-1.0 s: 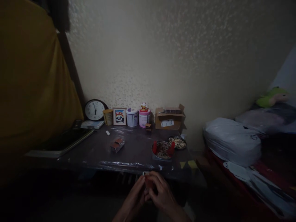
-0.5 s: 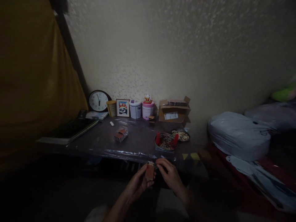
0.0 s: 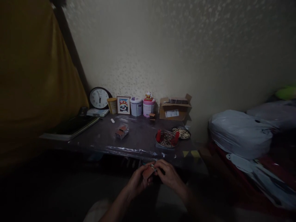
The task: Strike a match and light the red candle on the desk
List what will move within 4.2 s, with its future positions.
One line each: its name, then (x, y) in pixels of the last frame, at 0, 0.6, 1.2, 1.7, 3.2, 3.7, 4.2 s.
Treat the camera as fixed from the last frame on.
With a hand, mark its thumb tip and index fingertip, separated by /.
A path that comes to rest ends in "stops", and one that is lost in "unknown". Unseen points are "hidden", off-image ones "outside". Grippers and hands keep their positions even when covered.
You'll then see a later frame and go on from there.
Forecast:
small brown matchbox: (148, 172) (148, 175) (149, 178) (149, 177) (145, 174) (148, 170) (153, 165)
wooden matchstick: hidden hidden hidden (157, 175) hidden hidden (157, 161)
left hand: (149, 166)/(154, 163) (150, 169)/(156, 167) (152, 172)/(158, 173) (150, 169)/(155, 168) (146, 164)/(147, 166) (148, 161)/(150, 162) (148, 162)/(151, 160)
right hand: (158, 169)/(153, 169) (156, 174)/(153, 175) (157, 179)/(155, 180) (161, 174)/(158, 176) (148, 174)/(145, 174) (152, 168)/(150, 169) (159, 159)/(159, 161)

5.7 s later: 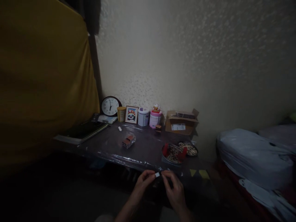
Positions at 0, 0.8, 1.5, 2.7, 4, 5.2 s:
small brown matchbox: (157, 177) (157, 175) (149, 170) (150, 167) stops
wooden matchstick: (161, 175) (169, 169) (178, 161) (172, 146) (170, 145) (189, 145)
left hand: (154, 175)/(154, 175) (154, 174)/(155, 174) (148, 167)/(151, 165) stops
right hand: (165, 177)/(162, 177) (172, 170)/(169, 170) (182, 164)/(181, 164) (175, 149)/(175, 149) (172, 147)/(173, 147) (193, 147)/(192, 149)

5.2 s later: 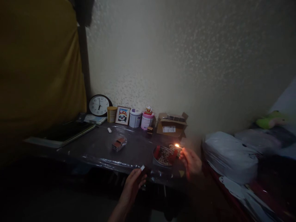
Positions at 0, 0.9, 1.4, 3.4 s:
wooden matchstick: (180, 147) (161, 147) (161, 147) hidden
right hand: (184, 149)/(183, 151) (164, 148)/(163, 150) (165, 148)/(164, 150) unknown

